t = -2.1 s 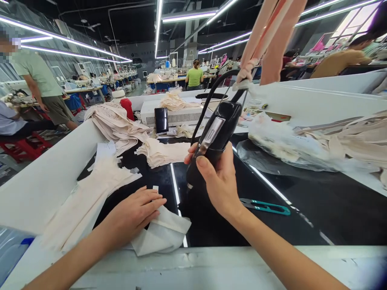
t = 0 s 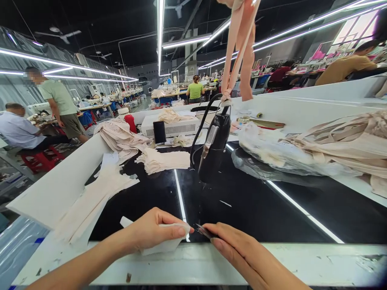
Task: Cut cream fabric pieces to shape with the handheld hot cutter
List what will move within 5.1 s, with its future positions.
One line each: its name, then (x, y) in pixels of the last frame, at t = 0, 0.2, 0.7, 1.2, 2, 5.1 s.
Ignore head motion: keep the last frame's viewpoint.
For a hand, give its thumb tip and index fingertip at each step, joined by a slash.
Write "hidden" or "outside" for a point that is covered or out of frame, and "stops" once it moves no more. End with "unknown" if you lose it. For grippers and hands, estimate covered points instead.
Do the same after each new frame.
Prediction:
teal thread snips: (207, 233) (200, 236) (193, 239) (194, 240) (190, 242) (264, 203)
cream fabric piece: (160, 240) (159, 242) (157, 244) (157, 245) (157, 246) (160, 156)
left hand: (190, 232)/(192, 234) (189, 239)/(193, 244) (186, 241)/(189, 253) (184, 243)/(181, 259) (186, 246)/(167, 254) (147, 143)/(149, 148)
right hand: (210, 235)/(195, 226) (206, 237)/(189, 232) (199, 238)/(183, 240) (196, 242)/(189, 250) (191, 241)/(190, 258) (177, 147)/(173, 147)

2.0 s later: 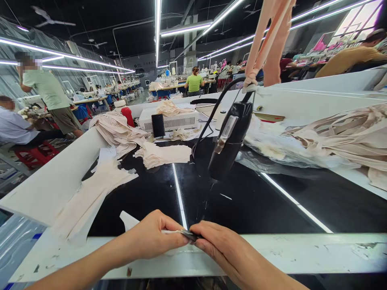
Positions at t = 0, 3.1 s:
teal thread snips: (192, 236) (265, 196)
cream fabric piece: (158, 240) (160, 150)
left hand: (188, 239)/(168, 247) (146, 137)/(148, 142)
right hand: (193, 234)/(191, 250) (177, 141)/(173, 141)

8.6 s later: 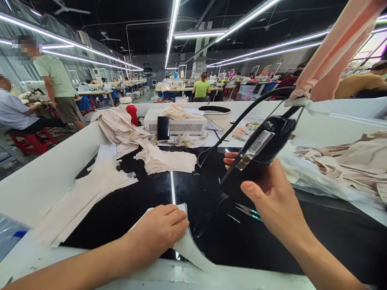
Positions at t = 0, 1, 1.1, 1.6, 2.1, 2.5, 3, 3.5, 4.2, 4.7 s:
black handheld hot cutter: hidden (222, 157) (221, 158) (218, 160) (218, 160) (222, 157) (218, 159) (211, 160) (241, 165) (265, 179)
cream fabric piece: (178, 242) (179, 249) (178, 249) (177, 250) (175, 250) (176, 250) (177, 250) (176, 251) (165, 227) (151, 221)
left hand: (180, 227)/(185, 226) (188, 232)/(187, 236) (188, 231)/(187, 236) (185, 232)/(188, 227) (188, 232)/(188, 223) (189, 232)/(188, 223) (188, 231)/(187, 223) (188, 231)/(187, 222) (167, 210)/(172, 206) (196, 255)/(198, 248)

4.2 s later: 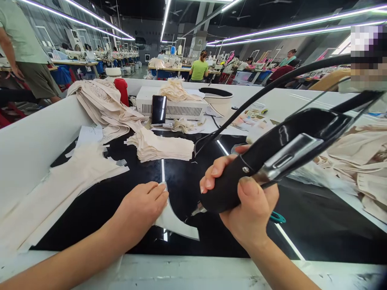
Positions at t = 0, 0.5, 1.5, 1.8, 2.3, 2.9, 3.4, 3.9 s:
black handheld hot cutter: (272, 160) (310, 180) (298, 184) (299, 184) (299, 184) (299, 183) (296, 185) (297, 188)
cream fabric piece: (158, 216) (144, 212) (142, 210) (142, 210) (143, 210) (141, 209) stops
left hand: (161, 198)/(166, 195) (192, 246)/(194, 237) (185, 245)/(188, 229) (184, 246)/(187, 228) (183, 245)/(187, 226) (180, 243)/(184, 225) (181, 246)/(185, 225) (181, 243)/(185, 222)
right hand: (240, 174)/(239, 151) (269, 201)/(257, 168) (258, 205)/(250, 170) (258, 205)/(251, 170) (256, 203)/(251, 169) (258, 200)/(251, 168) (251, 200)/(249, 170) (252, 207)/(249, 174)

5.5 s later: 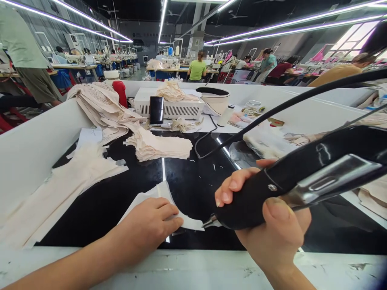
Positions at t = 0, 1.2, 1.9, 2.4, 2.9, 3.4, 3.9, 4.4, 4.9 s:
black handheld hot cutter: (305, 177) (294, 176) (279, 173) (271, 171) (265, 170) (276, 177) (294, 181) (263, 162) (248, 164)
cream fabric piece: (157, 205) (158, 206) (155, 206) (156, 206) (156, 207) (156, 205) (156, 205) (151, 218) (157, 238)
left hand: (174, 222)/(181, 225) (175, 223)/(181, 228) (174, 221)/(178, 227) (175, 223)/(181, 229) (175, 223)/(180, 227) (174, 221)/(181, 225) (174, 221)/(180, 226) (157, 201)/(159, 208) (165, 211)/(169, 210)
right hand: (264, 192)/(259, 165) (249, 186)/(252, 164) (239, 182)/(245, 162) (229, 183)/(235, 160) (227, 180)/(235, 160) (232, 191)/(235, 167) (244, 192)/(248, 168) (231, 164)/(242, 156) (219, 165)/(228, 161)

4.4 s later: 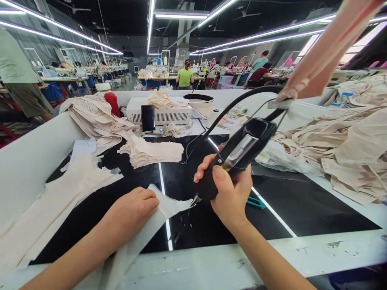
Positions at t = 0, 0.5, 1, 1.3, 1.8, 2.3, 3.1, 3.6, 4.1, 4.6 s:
black handheld hot cutter: (235, 158) (224, 161) (212, 163) (203, 160) (190, 163) (196, 163) (200, 175) (200, 174) (210, 169) (218, 174)
cream fabric piece: (148, 222) (154, 240) (147, 243) (145, 244) (144, 244) (145, 245) (145, 251) (148, 256) (139, 237) (145, 236)
left hand: (152, 205)/(155, 211) (161, 213)/(165, 212) (161, 224)/(165, 214) (157, 224)/(158, 216) (156, 225)/(155, 218) (158, 226)/(154, 219) (160, 228)/(161, 219) (155, 224)/(155, 219) (128, 220)/(151, 222) (147, 205)/(155, 204)
right hand: (210, 162)/(220, 155) (200, 164)/(210, 160) (191, 167)/(201, 163) (181, 167)/(193, 163) (170, 171)/(183, 166) (178, 168)/(188, 166) (176, 182)/(187, 174) (174, 183)/(186, 179) (183, 176)/(193, 167) (194, 184)/(199, 169)

